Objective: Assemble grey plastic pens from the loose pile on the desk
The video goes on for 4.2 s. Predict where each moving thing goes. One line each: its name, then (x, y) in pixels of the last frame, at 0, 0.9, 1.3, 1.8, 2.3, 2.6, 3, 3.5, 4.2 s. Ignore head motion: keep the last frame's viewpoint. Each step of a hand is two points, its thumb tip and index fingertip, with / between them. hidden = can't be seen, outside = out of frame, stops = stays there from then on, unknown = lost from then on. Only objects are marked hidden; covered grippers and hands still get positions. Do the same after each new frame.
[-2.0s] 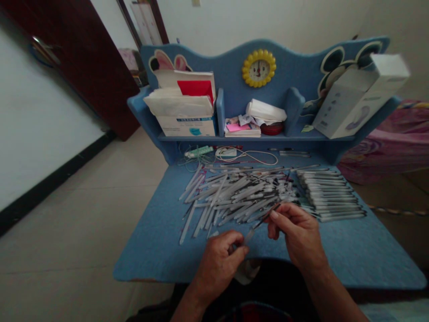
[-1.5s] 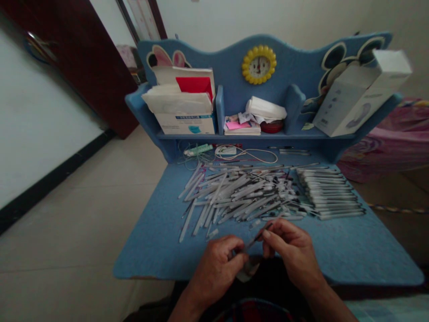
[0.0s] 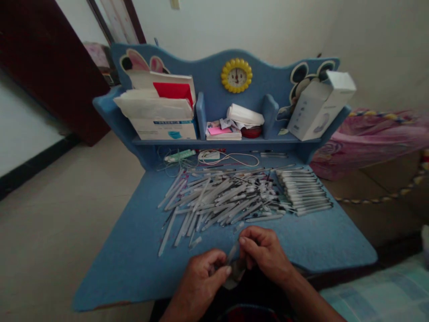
translucent grey pen barrel: (231, 256) (252, 230) (248, 232) (245, 236) (245, 235) (247, 234) (248, 235) (245, 245) (247, 248)
black ink refill: hidden hidden hidden (277, 206) (288, 207) (290, 212) (293, 221) (283, 234) (285, 240)
left hand: (229, 268)/(227, 275) (255, 236)/(252, 239) (252, 237)/(250, 238) (248, 243)/(247, 245) (249, 241)/(246, 246) (253, 241)/(249, 246) (250, 242)/(250, 246) (245, 249)/(248, 253) (244, 255)/(248, 258)
right hand: (239, 239)/(241, 250) (288, 214)/(289, 213) (297, 207)/(293, 201) (296, 207)/(291, 206) (305, 212)/(303, 215) (320, 215)/(319, 221) (322, 227)/(320, 235) (314, 235)/(315, 247) (315, 238)/(318, 250)

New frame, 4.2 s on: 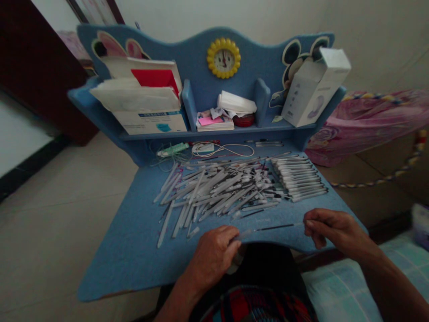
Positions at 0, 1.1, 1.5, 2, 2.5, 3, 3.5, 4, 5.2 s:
translucent grey pen barrel: (241, 236) (242, 240) (242, 245) (240, 250) (233, 242) (228, 239) (229, 239) (229, 241) (238, 256)
black ink refill: (278, 226) (276, 230) (272, 233) (253, 243) hidden hidden hidden hidden hidden
black pen end plug: hidden hidden hidden hidden hidden hidden (236, 221) (236, 224) (247, 246)
left hand: (238, 243)/(242, 245) (239, 247)/(243, 250) (239, 251)/(240, 260) (241, 255)/(244, 261) (232, 249)/(234, 251) (226, 246)/(230, 249) (228, 245)/(228, 253) (229, 249)/(226, 259) (234, 267)/(238, 271)
right hand: (306, 222)/(309, 233) (305, 224)/(309, 234) (301, 225)/(305, 234) (276, 232)/(280, 242) (258, 208)/(256, 210) (251, 203)/(252, 205) (238, 221)/(237, 223) (238, 223)/(236, 224) (251, 250)/(250, 256)

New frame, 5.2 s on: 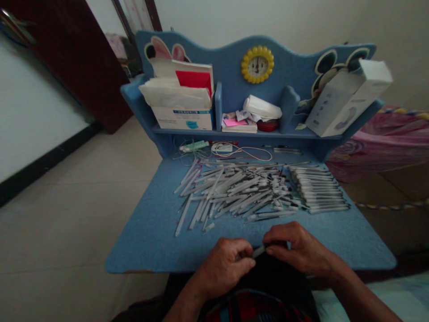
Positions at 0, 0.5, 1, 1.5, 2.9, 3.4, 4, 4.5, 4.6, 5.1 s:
translucent grey pen barrel: (255, 254) (257, 252) (257, 248) (256, 247) (218, 231) (206, 227) (218, 224) (216, 222) (217, 222) (220, 223)
black pen end plug: (265, 246) (268, 245) (267, 241) (264, 242) (221, 211) hidden hidden hidden hidden hidden
clear pen cap: hidden hidden hidden hidden hidden (241, 230) (235, 245) (231, 242) stops
left hand: (251, 265)/(254, 269) (251, 262)/(254, 268) (251, 259)/(252, 266) (251, 257)/(251, 263) (225, 229)/(223, 231) (206, 213)/(206, 217) (215, 212)/(215, 214) (216, 211)/(216, 215) (216, 211)/(216, 214) (219, 213)/(220, 218)
right hand: (270, 251)/(268, 257) (269, 247)/(270, 252) (267, 242)/(270, 250) (267, 244)/(268, 251) (257, 221)/(254, 220) (242, 233)/(240, 238) (234, 248)/(235, 250) (231, 241)/(232, 251) stops

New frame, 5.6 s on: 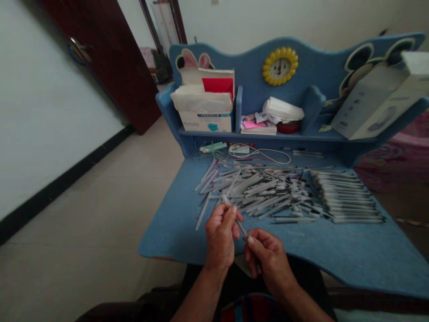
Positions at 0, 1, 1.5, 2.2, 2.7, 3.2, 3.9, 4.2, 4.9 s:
left hand: (236, 209)/(237, 216) (241, 212)/(238, 215) (234, 224)/(231, 225) (220, 226)/(220, 224) (192, 206)/(195, 205) (210, 167)/(207, 165) (204, 169)/(203, 171) (202, 172)/(200, 172) (213, 177)/(212, 178)
right hand: (247, 238)/(246, 248) (317, 160)/(320, 158) unknown

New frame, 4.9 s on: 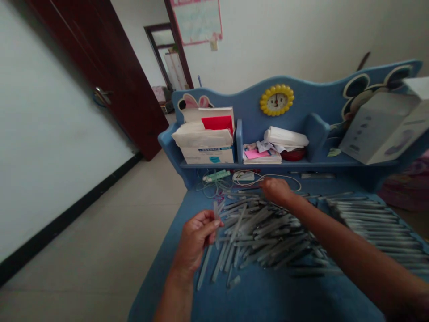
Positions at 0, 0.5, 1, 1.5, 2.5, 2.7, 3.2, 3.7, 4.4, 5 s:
translucent grey pen barrel: (217, 222) (219, 233) (229, 252) (232, 280) outside outside outside (266, 317) (269, 311) (267, 311)
dark ink refill: (251, 185) (247, 187) (259, 228) (265, 253) outside outside hidden hidden hidden hidden
left hand: (220, 221)/(219, 220) (223, 233)/(225, 233) (233, 256)/(235, 250) (239, 282)/(244, 280) outside outside outside (270, 321)/(268, 317) (274, 318)/(269, 312) (270, 319)/(267, 312)
right hand: (264, 188)/(264, 190) (261, 188)/(261, 188) (279, 225)/(284, 230) (290, 246)/(297, 251) outside outside outside (367, 279)/(357, 273) (351, 254)/(343, 249) (353, 254)/(345, 250)

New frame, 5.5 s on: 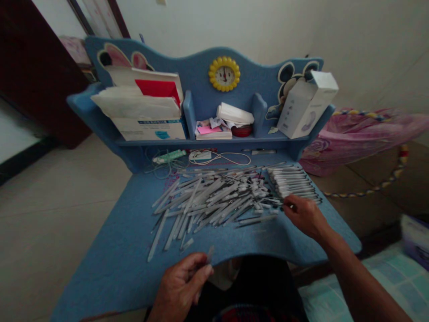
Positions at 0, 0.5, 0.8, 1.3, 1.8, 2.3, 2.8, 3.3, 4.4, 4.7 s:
translucent grey pen barrel: (208, 260) (215, 263) (222, 267) (224, 273) (226, 278) (225, 286) stops
black pen end plug: (282, 207) (270, 221) (261, 232) (237, 259) (233, 268) (232, 277) stops
left hand: (212, 266)/(212, 265) (217, 269)/(218, 269) (222, 277)/(222, 283) (222, 284)/(225, 292) (223, 289)/(227, 299) (219, 305)/(221, 317) (218, 307)/(219, 319) (220, 310)/(223, 318) (219, 303)/(223, 313) (218, 304)/(221, 314)
right hand: (285, 207)/(282, 207) (284, 229)/(280, 233) (263, 249)/(259, 252) (238, 264)/(241, 266) (234, 269)/(236, 278) (234, 279)/(235, 288) (234, 278)/(241, 289) (235, 284)/(241, 288) (238, 279)/(240, 288) (237, 281)/(240, 290)

